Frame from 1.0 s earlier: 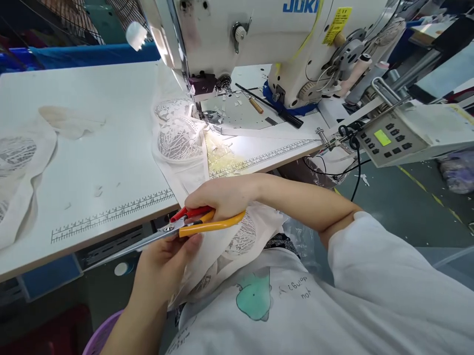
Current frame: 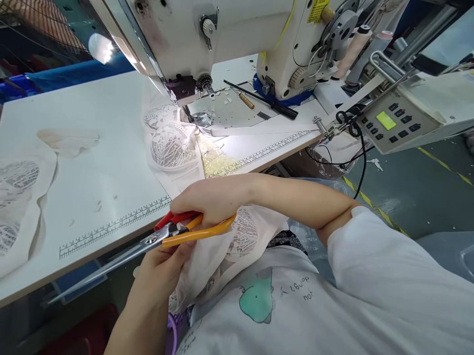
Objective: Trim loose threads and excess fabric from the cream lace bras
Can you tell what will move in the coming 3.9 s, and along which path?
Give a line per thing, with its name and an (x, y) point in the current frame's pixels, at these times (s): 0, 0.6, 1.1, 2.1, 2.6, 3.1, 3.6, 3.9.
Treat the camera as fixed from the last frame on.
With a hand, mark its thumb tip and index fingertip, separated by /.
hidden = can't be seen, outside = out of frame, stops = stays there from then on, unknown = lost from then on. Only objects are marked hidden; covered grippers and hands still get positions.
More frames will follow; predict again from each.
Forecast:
scissors with red and orange handles: (164, 235) (226, 247) (215, 246) (276, 193) (223, 246) (236, 238) (236, 208) (232, 203)
cream lace bra: (212, 251) (194, 274) (190, 278) (209, 262) (212, 274) (203, 274) (210, 271) (210, 277)
right hand: (197, 227)/(196, 219) (235, 282)/(248, 255) (219, 276)/(234, 255) (259, 210)/(263, 205) (235, 251)/(225, 247) (244, 253)/(244, 243) (214, 236)/(222, 224) (209, 244)/(225, 220)

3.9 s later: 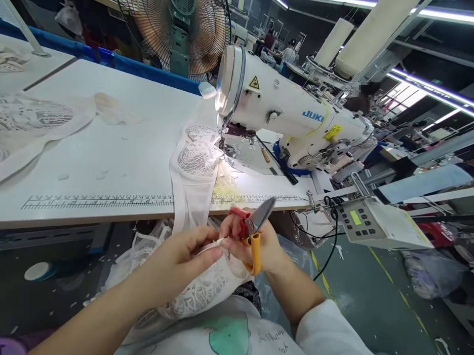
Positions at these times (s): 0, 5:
scissors with red and orange handles: (250, 227) (193, 220)
cream lace bra: (196, 160) (167, 283)
left hand: (223, 245)/(221, 249) (121, 288)/(116, 292)
right hand: (219, 253)/(237, 238) (209, 234)/(218, 227)

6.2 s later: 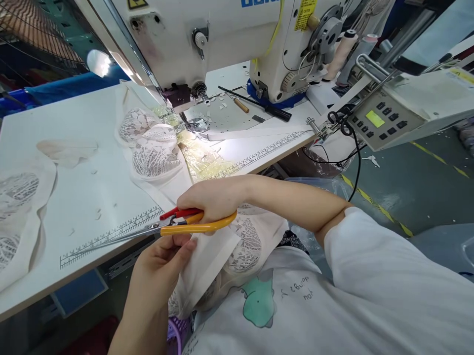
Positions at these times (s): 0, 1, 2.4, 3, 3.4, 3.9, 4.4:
scissors with red and orange handles: (161, 226) (215, 247) (231, 231) (236, 231) (255, 237) (220, 206) (231, 224)
cream lace bra: (218, 256) (183, 285) (212, 272) (198, 286) (194, 293) (202, 294) (200, 284)
left hand: (197, 239)/(192, 243) (184, 249)/(181, 260) (206, 259)/(209, 262) (153, 275)/(158, 271) (180, 250)/(180, 235) (201, 237)/(190, 204) (204, 235)/(204, 253)
right hand: (202, 228)/(200, 218) (221, 279)/(237, 257) (236, 242)/(227, 234) (236, 251)/(248, 238) (251, 261)/(260, 242) (199, 246)/(210, 224) (245, 260)/(247, 229)

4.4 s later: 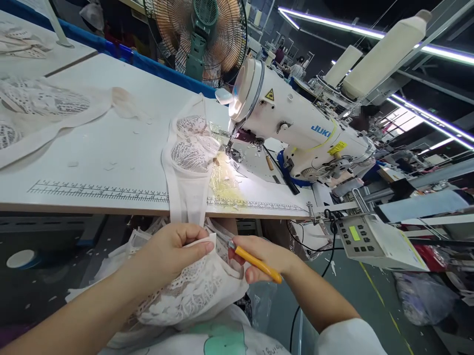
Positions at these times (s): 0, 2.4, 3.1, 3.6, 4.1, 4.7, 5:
scissors with red and orange handles: (236, 248) (173, 161) (229, 210) (150, 297) (207, 225) (196, 221) (198, 214)
cream lace bra: (196, 288) (222, 285) (222, 285) hidden hidden hidden hidden
cream lace bra: (190, 150) (166, 168) (138, 247) (131, 269) (161, 292) (185, 281) (187, 276)
right hand: (245, 286)/(239, 261) (162, 193)/(167, 176) (206, 230)/(225, 221) (175, 308)/(179, 294) (219, 242)/(232, 237) (211, 238)/(223, 231) (212, 236)/(225, 227)

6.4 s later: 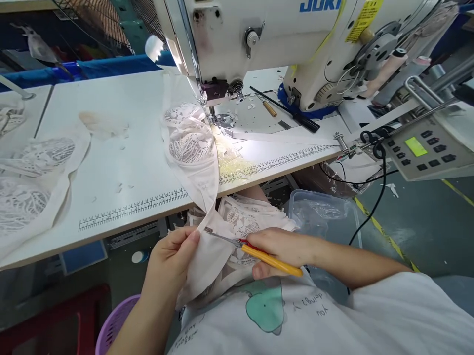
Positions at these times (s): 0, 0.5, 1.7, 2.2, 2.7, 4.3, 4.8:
scissors with red and orange handles: (242, 246) (228, 241) (221, 245) (243, 239) (243, 203) (261, 152) (261, 152)
cream lace bra: (209, 261) (206, 263) (215, 279) (197, 277) (211, 283) (195, 267) (187, 283)
left hand: (199, 233)/(203, 236) (204, 235)/(204, 248) (215, 258)/(218, 258) unknown
right hand: (249, 276)/(261, 259) (232, 274)/(248, 257) (242, 253)/(227, 243) (250, 253)/(247, 246) (216, 238)/(227, 221) (211, 247)/(208, 236) (210, 262)/(221, 254)

